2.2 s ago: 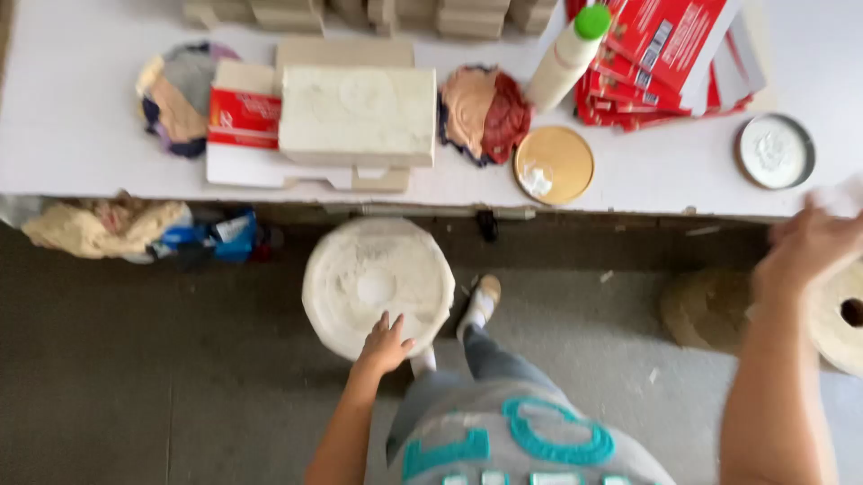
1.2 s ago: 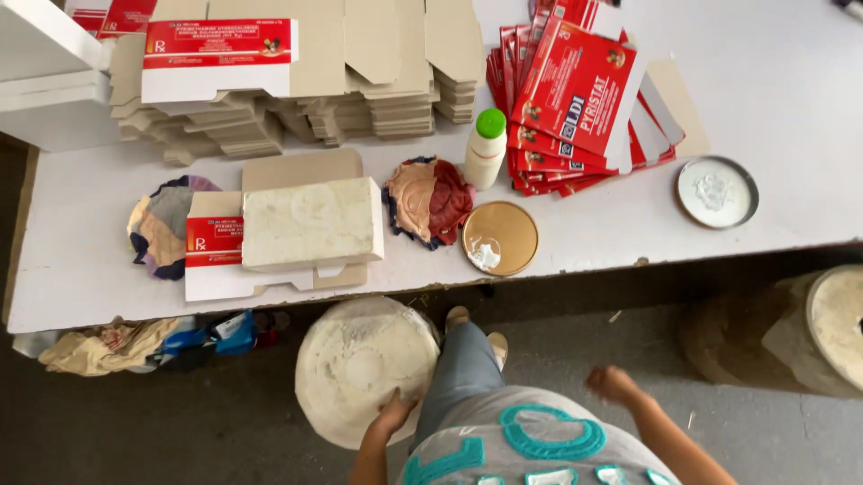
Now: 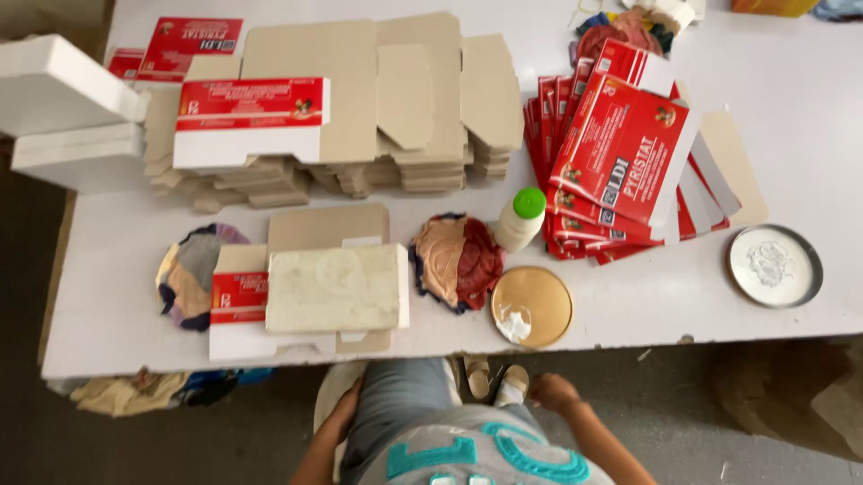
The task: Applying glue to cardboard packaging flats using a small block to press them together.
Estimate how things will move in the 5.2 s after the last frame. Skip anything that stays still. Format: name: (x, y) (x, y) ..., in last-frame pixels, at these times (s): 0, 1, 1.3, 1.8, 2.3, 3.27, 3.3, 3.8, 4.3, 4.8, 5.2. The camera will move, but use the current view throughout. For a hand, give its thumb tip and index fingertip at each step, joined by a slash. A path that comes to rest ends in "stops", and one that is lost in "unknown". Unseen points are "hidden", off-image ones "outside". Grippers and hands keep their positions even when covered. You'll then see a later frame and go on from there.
round white stool: (337, 391) (477, 386) (478, 407) (393, 352) hidden hidden hidden hidden hidden hidden hidden
off-white rectangular block: (336, 288) (336, 288) (336, 288) (336, 288) (336, 288) (341, 271) (342, 271) (326, 218) (348, 226) (271, 213) (271, 213)
stack of folded red-and-white carton flats: (256, 296) (256, 296) (256, 296) (256, 296) (256, 296) (275, 273) (272, 273) (275, 295) (244, 330) (263, 311) (327, 320)
left hand: (360, 375)/(375, 387) (367, 352)/(370, 343) (381, 355)/(383, 343) (348, 385)/(363, 357) (229, 333)/(255, 309) (273, 259)/(287, 266) (271, 260)/(284, 265) (228, 322)/(239, 317) (221, 366)/(237, 358) (219, 384)/(218, 361) (259, 352)/(242, 339)
right hand: (530, 399)/(529, 400) (488, 344)/(492, 346) (458, 354)/(463, 351) (366, 389)/(373, 374) (330, 319)/(324, 293) (354, 326)/(311, 259) (353, 327)/(310, 260) (375, 273)/(381, 197) (376, 249)/(368, 186) (383, 303)/(390, 277) (399, 285)/(410, 270)

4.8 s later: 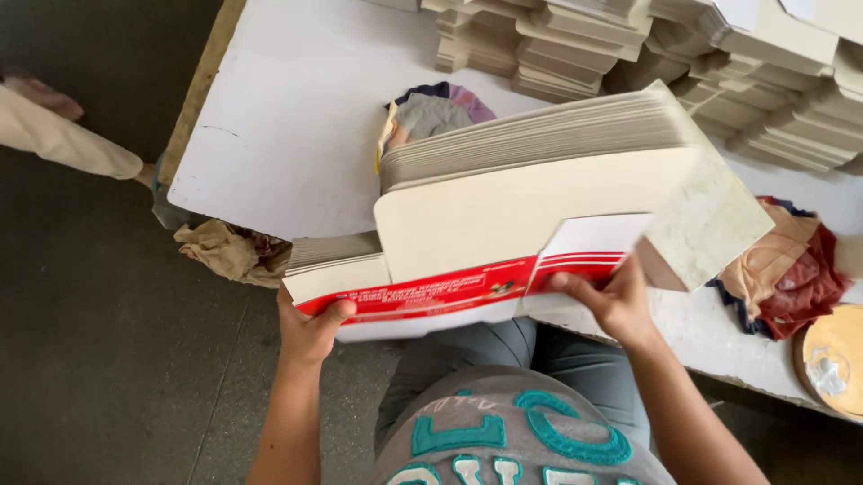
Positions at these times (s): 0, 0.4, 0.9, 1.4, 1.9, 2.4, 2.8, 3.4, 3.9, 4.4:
off-white rectangular block: (704, 209) (704, 209) (704, 209) (704, 209) (704, 209) (704, 209) (704, 209) (640, 229) (329, 36) (282, 3)
stack of folded red-and-white carton flats: (479, 249) (558, 301) (309, 95) (285, 87) (279, 104) (315, 77) (332, 73) (244, 112) (177, 119) (180, 108)
left hand: (347, 306)/(339, 268) (426, 293)/(400, 262) (240, 199)/(238, 191) (280, 206)/(240, 166) (281, 223)/(293, 204) (266, 210)/(278, 196) (242, 196)/(179, 177) (231, 203)/(179, 209) (231, 205)/(178, 201) (237, 214)/(179, 209)
right hand: (562, 287)/(575, 258) (600, 278)/(611, 263) (369, 33)/outside (343, 48)/(357, 25) (332, 67)/(367, 15) (477, 190)/(478, 174) (655, 223)/(686, 190) (599, 276)/(626, 186) (347, 137)/(293, 8) (294, 73)/outside

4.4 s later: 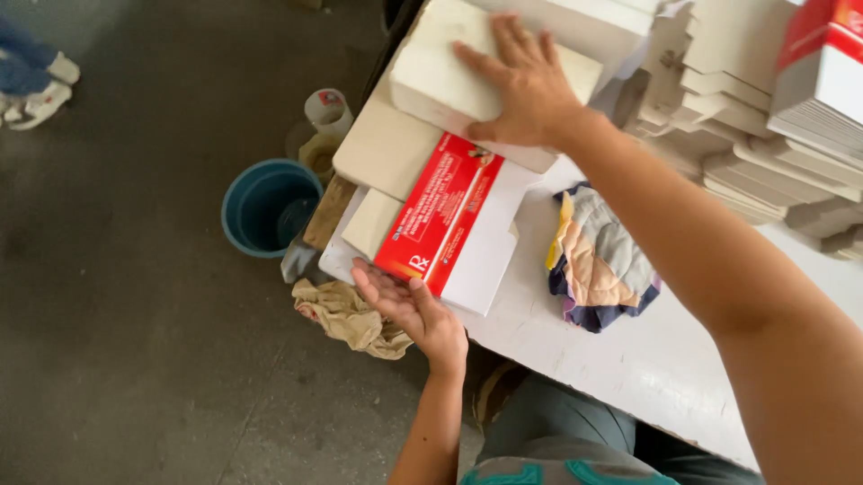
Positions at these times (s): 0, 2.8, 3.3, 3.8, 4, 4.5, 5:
off-white rectangular block: (492, 81) (858, 171) stops
stack of folded red-and-white carton flats: (434, 195) (446, 175) stops
left hand: (414, 275)/(358, 264) outside outside outside outside (811, 378)/(802, 365) (813, 450)/(811, 429)

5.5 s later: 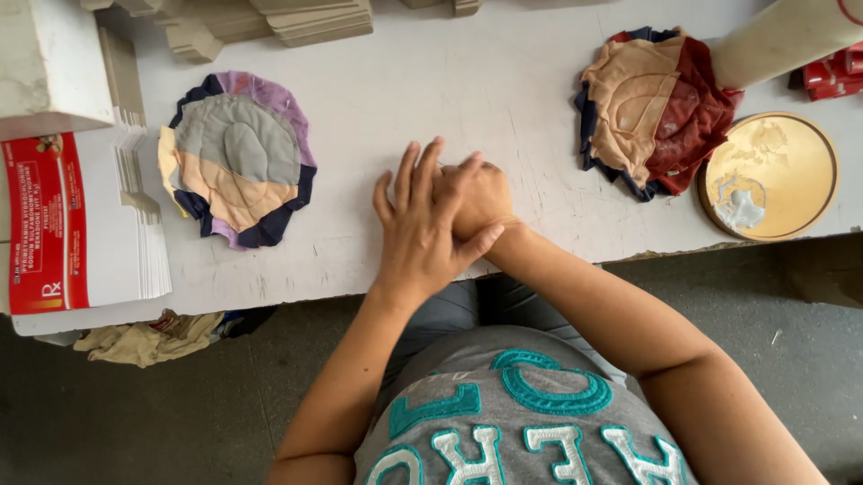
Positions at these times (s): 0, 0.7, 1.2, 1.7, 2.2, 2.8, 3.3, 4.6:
grey, peach and purple cloth pad: (239, 160) (239, 160) (215, 169) (200, 187) (198, 180) stops
single red-and-beige carton flat: hidden hidden hidden hidden (419, 196) (443, 186) (422, 185) (450, 181)
left hand: (503, 233)/(481, 167) (508, 194)/(475, 169) (310, 163)/(278, 129) (257, 189)/(217, 160) (267, 190)/(261, 164) (357, 195)/(325, 152) (415, 179)/(413, 148) (449, 166)/(435, 158)
right hand: (428, 200)/(440, 182) (435, 192)/(440, 185) (415, 159)/(432, 162) unknown

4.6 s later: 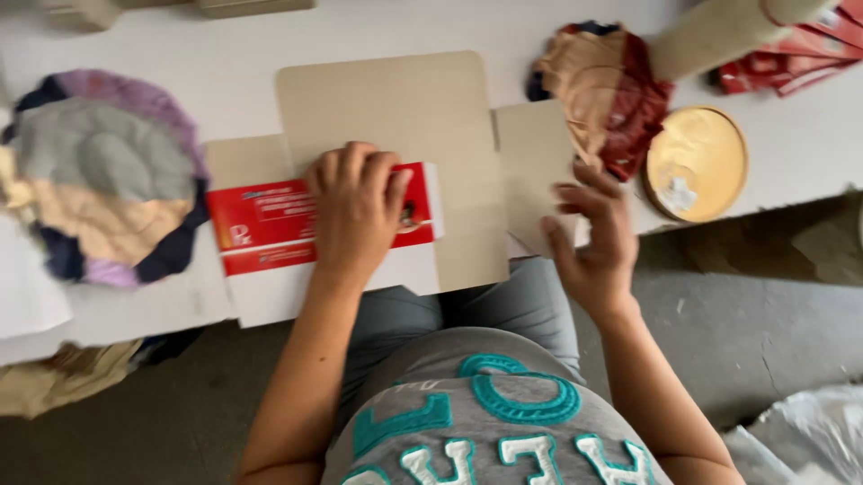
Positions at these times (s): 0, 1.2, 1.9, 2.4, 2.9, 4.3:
grey, peach and purple cloth pad: (105, 178) (105, 178) (105, 178) (105, 178) (105, 178) (362, 213)
single red-and-beige carton flat: (411, 189) (387, 192) (398, 192) (368, 196) (368, 198) (377, 203)
left hand: (410, 173)/(394, 165) (404, 182)/(391, 174) (397, 177)/(391, 173) (401, 180)/(397, 173) (413, 186)/(401, 170) (406, 218)/(411, 170)
right hand: (549, 215)/(567, 193) (460, 264)/(431, 248) (561, 215)/(587, 179) (446, 213)/(441, 159) (412, 269)/(436, 156) (448, 220)/(442, 163)

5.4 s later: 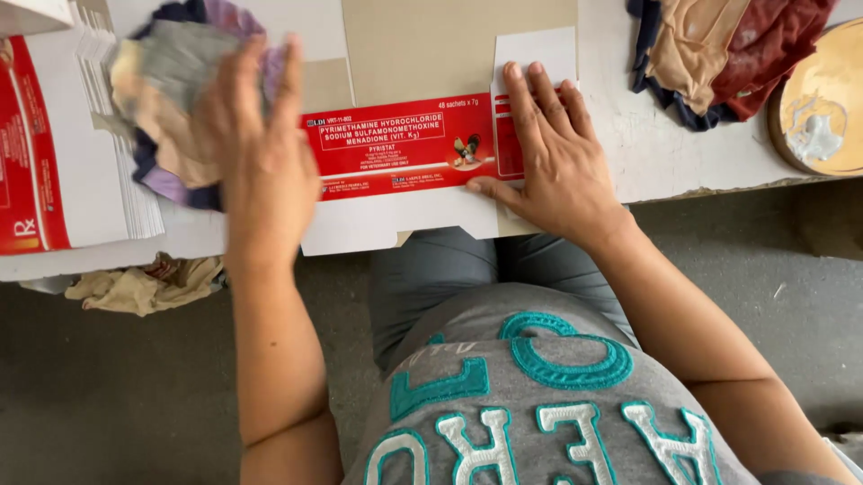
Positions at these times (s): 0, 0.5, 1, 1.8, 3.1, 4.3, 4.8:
left hand: (300, 129)/(306, 50) (373, 133)/(329, 75) (283, 137)/(259, 63) (337, 118)/(307, 59) (440, 89)/(437, 68) (468, 91)/(444, 86) (469, 98)/(451, 89)
right hand: (468, 188)/(519, 73) (476, 128)/outside unknown

